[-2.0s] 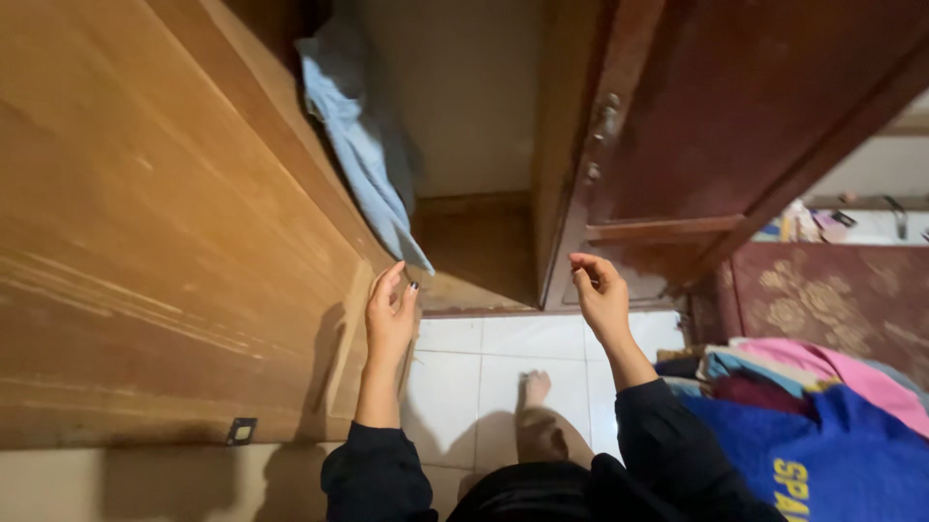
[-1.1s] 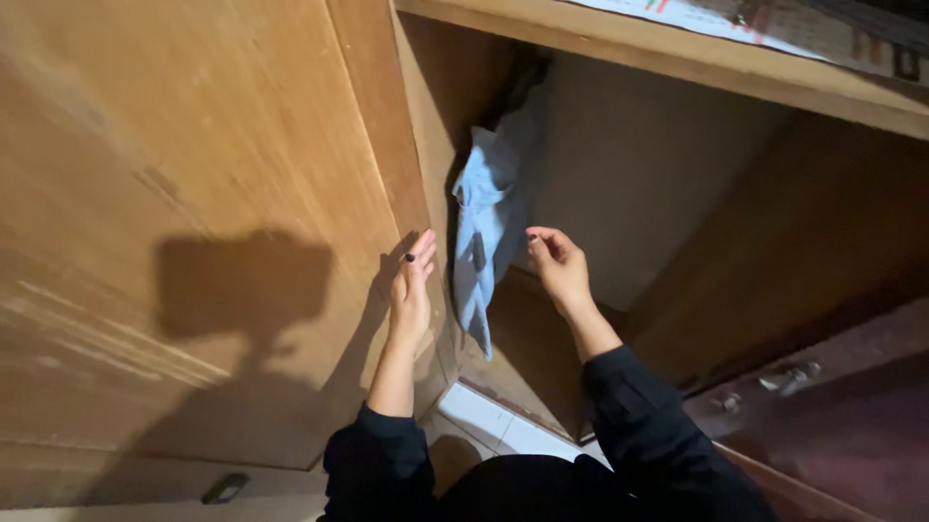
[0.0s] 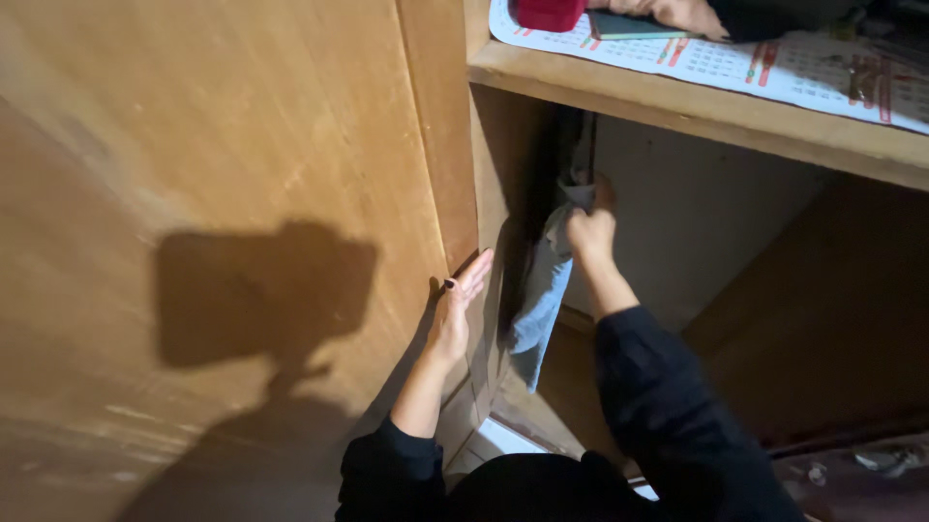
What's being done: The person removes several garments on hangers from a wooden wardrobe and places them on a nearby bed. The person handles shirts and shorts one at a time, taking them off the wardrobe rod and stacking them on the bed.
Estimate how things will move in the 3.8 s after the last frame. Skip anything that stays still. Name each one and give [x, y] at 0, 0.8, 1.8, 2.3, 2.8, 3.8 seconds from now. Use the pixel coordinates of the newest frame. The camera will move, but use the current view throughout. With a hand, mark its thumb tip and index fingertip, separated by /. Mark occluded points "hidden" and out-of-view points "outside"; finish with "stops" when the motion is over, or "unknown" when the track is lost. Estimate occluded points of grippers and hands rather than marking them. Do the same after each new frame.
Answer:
light blue denim shorts on a black hanger: [549, 283] [619, 409] outside outside outside outside
left hand: [449, 282]/[484, 254] [528, 360]/[525, 327] outside/[706, 490] outside outside outside
right hand: [581, 211]/[596, 177] [735, 456]/[715, 420] outside outside outside outside

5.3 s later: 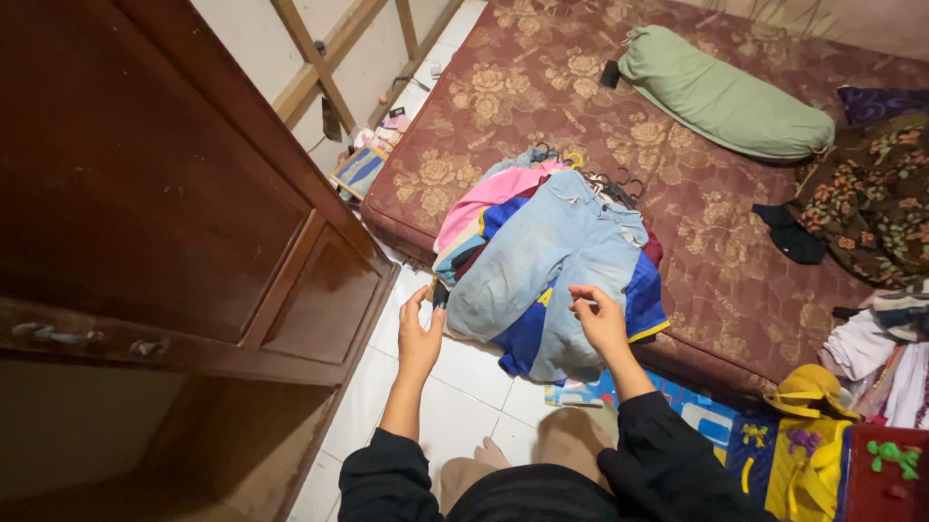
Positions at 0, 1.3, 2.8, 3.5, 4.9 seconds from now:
left hand: [442, 310]/[425, 288] [473, 319]/[453, 309] outside outside outside
right hand: [578, 300]/[571, 290] [565, 277]/[553, 275] [322, 509]/[314, 515] [97, 476]/[86, 481] [55, 401]/[27, 394]

